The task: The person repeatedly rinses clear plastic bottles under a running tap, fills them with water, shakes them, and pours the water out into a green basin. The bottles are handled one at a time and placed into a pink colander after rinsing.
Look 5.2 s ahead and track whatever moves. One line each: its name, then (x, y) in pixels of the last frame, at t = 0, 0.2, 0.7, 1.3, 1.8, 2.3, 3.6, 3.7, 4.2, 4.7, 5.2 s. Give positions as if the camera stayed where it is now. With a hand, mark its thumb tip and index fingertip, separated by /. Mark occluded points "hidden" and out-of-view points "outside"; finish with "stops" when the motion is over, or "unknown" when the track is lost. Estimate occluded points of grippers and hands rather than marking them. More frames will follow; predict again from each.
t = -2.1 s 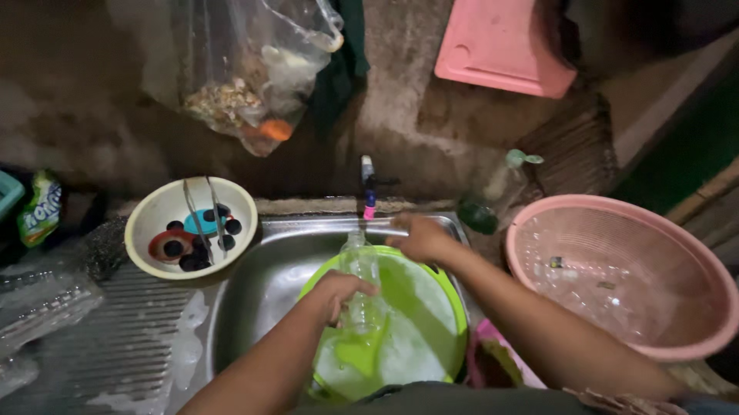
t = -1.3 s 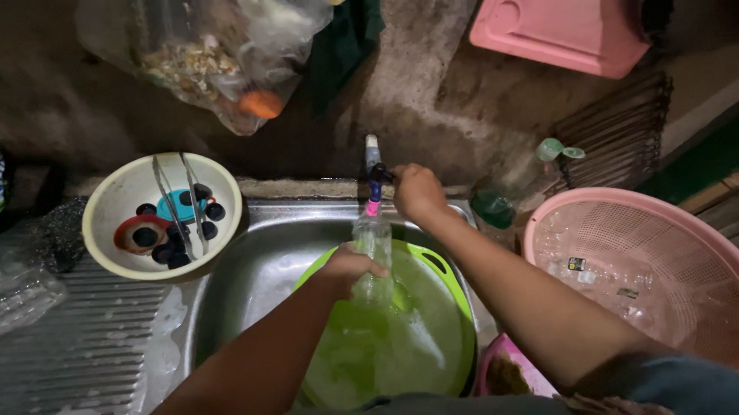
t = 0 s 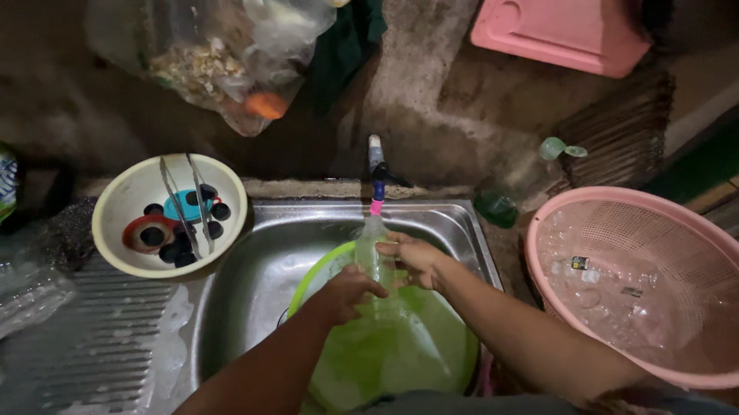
clear plastic bottle: (374, 265) (374, 264) (376, 268) (376, 263) (373, 260) (372, 262) (362, 280) (366, 281) (375, 253) (364, 210) (381, 221)
left hand: (368, 319)/(387, 294) (386, 293)/(372, 274) (391, 282)/(377, 264) (395, 274)/(392, 260) (389, 269)/(387, 257) (388, 269)/(384, 260) (376, 298)/(374, 275) (377, 300)/(366, 266) (329, 253)/(347, 258) (330, 198)/(285, 160) (314, 218)/(299, 199)
right hand: (377, 246)/(382, 235) (376, 246)/(384, 236) (381, 245)/(382, 229) (380, 234)/(384, 225) (408, 182)/(407, 171) (408, 183)/(405, 174) (407, 174)/(417, 155) (385, 195)/(388, 187) (403, 203)/(409, 173) (440, 190)/(433, 193) (453, 203)/(446, 200)

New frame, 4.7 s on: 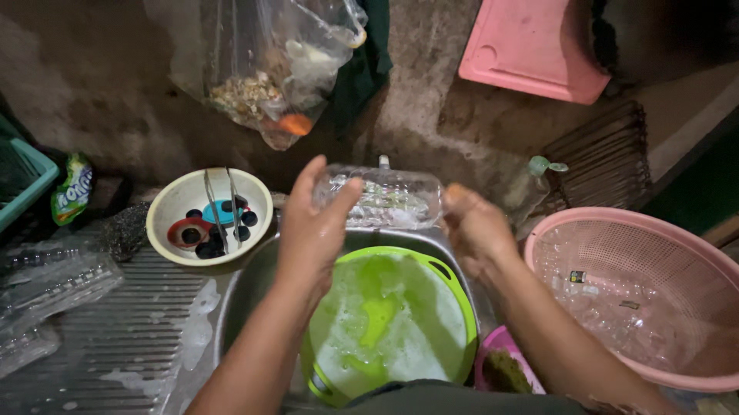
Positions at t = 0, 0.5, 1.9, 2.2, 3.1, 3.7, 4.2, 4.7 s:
clear plastic bottle: (382, 199) (395, 213) (383, 204) (380, 214) (379, 198) (374, 215) (355, 199) (385, 215)
left hand: (359, 178)/(325, 154) (344, 199)/(330, 190) (366, 186)/(335, 156) (317, 218)/(358, 219) (391, 197)/(372, 140) (324, 225)/(363, 225) (321, 192)/(299, 174) (392, 220)/(384, 163)
right hand: (445, 190)/(439, 193) (456, 204)/(451, 203) (446, 200)/(430, 199) (431, 163)/(433, 134) (416, 226)/(394, 223) (412, 153)/(411, 132) (433, 168)/(423, 178) (408, 223)/(392, 219)

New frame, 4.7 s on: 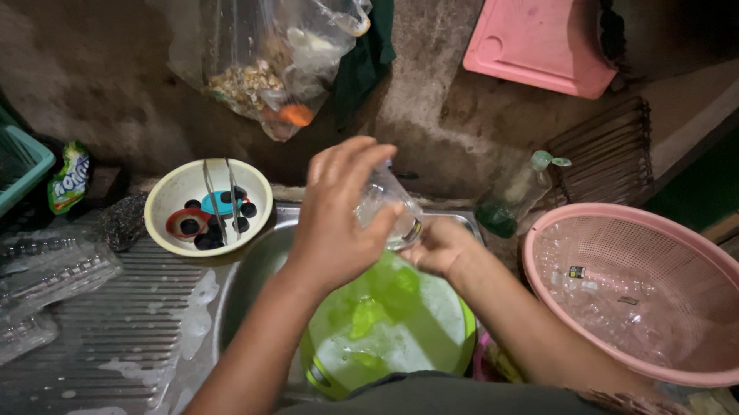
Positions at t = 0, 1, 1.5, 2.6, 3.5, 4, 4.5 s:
clear plastic bottle: (386, 205) (365, 193) (362, 196) (353, 187) (357, 205) (349, 180) (368, 195)
left hand: (394, 209)/(386, 151) (308, 186)/(302, 185) (364, 187)/(337, 143) (313, 163)/(295, 156) (309, 219)/(343, 213) (292, 164)/(280, 158) (363, 185)/(335, 143)
right hand: (409, 214)/(392, 209) (432, 155)/(430, 143) (403, 220)/(382, 213) (431, 180)/(424, 166) (391, 141)/(390, 115) (427, 149)/(414, 146) (412, 192)/(395, 185)

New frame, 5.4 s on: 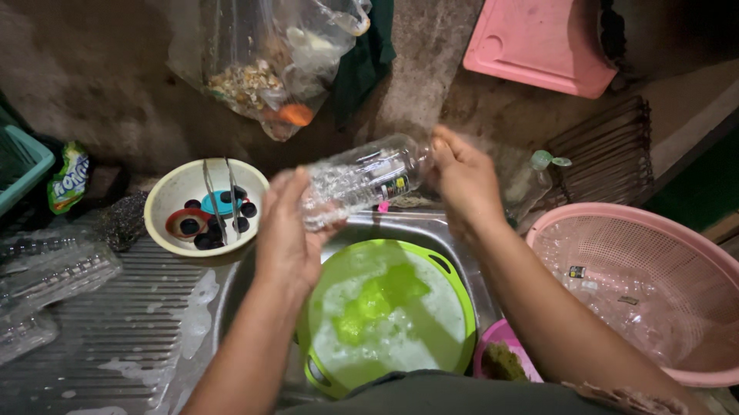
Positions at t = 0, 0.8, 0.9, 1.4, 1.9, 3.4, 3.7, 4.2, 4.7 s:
clear plastic bottle: (365, 180) (369, 183) (371, 191) (382, 176) (405, 208) (416, 217) (405, 185) (391, 164) (390, 159)
left hand: (301, 173)/(303, 172) (319, 184)/(332, 184) (332, 210)/(355, 203) (376, 223)/(367, 193) (390, 174)/(357, 118) (429, 212)/(405, 133) (391, 182)/(320, 113) (284, 210)/(325, 200) (367, 139)/(301, 86)
right hand: (437, 144)/(431, 132) (430, 112)/(424, 101) (412, 106)/(412, 91) (394, 231)/(391, 195) (426, 275)/(418, 215) (433, 232)/(391, 237) (479, 186)/(451, 181) (422, 153)/(452, 84) (479, 159)/(445, 172)

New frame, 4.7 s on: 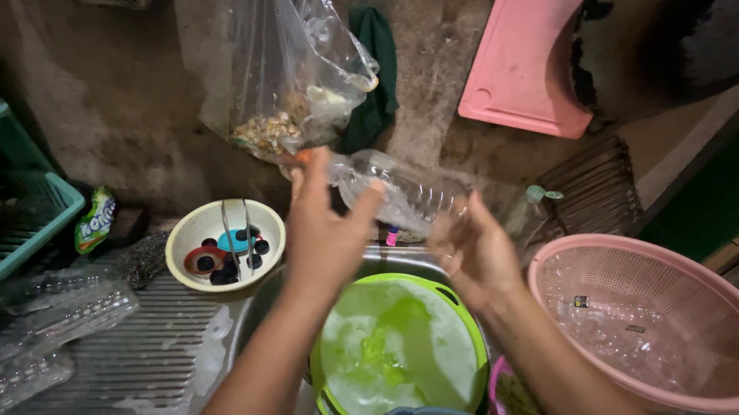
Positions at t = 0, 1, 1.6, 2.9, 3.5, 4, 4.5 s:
clear plastic bottle: (398, 195) (394, 216) (431, 216) (388, 185) (391, 221) (378, 244) (410, 233)
left hand: (382, 178)/(328, 138) (316, 240)/(341, 245) (448, 237)/(420, 162) (355, 173)/(314, 143) (344, 216)/(313, 211) (309, 263)/(342, 269) (426, 242)/(398, 184)
right hand: (474, 193)/(446, 206) (430, 200)/(440, 162) (442, 237)/(418, 237) (471, 194)/(450, 192) (456, 209)/(440, 202) (403, 232)/(416, 199) (430, 260)/(404, 258)

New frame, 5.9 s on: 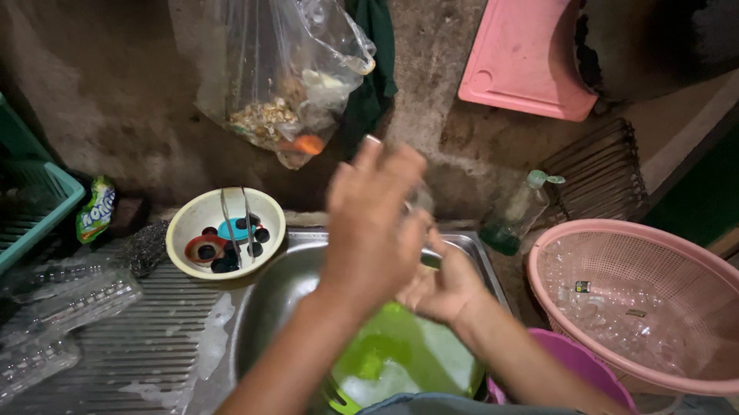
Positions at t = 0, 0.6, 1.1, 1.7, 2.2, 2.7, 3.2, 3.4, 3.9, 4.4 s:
clear plastic bottle: (420, 214) (417, 198) (403, 202) (375, 208) (372, 241) (370, 247) (363, 222) (375, 228) (365, 235) (363, 220)
left hand: (420, 218)/(419, 163) (335, 209)/(334, 205) (328, 213)/(319, 210) (407, 245)/(332, 160) (395, 285)/(335, 217) (308, 270)/(350, 273) (363, 211)/(322, 176) (392, 225)/(344, 178) (295, 242)/(348, 252) (305, 218)/(312, 215)
right hand: (431, 226)/(393, 236) (444, 183)/(481, 168) (432, 192)/(466, 161) (407, 238)/(387, 242) (384, 216)/(387, 172) (403, 199)/(407, 170) (420, 235)/(406, 232) (404, 265)/(390, 260) (399, 196)/(407, 156) (422, 189)/(431, 172)

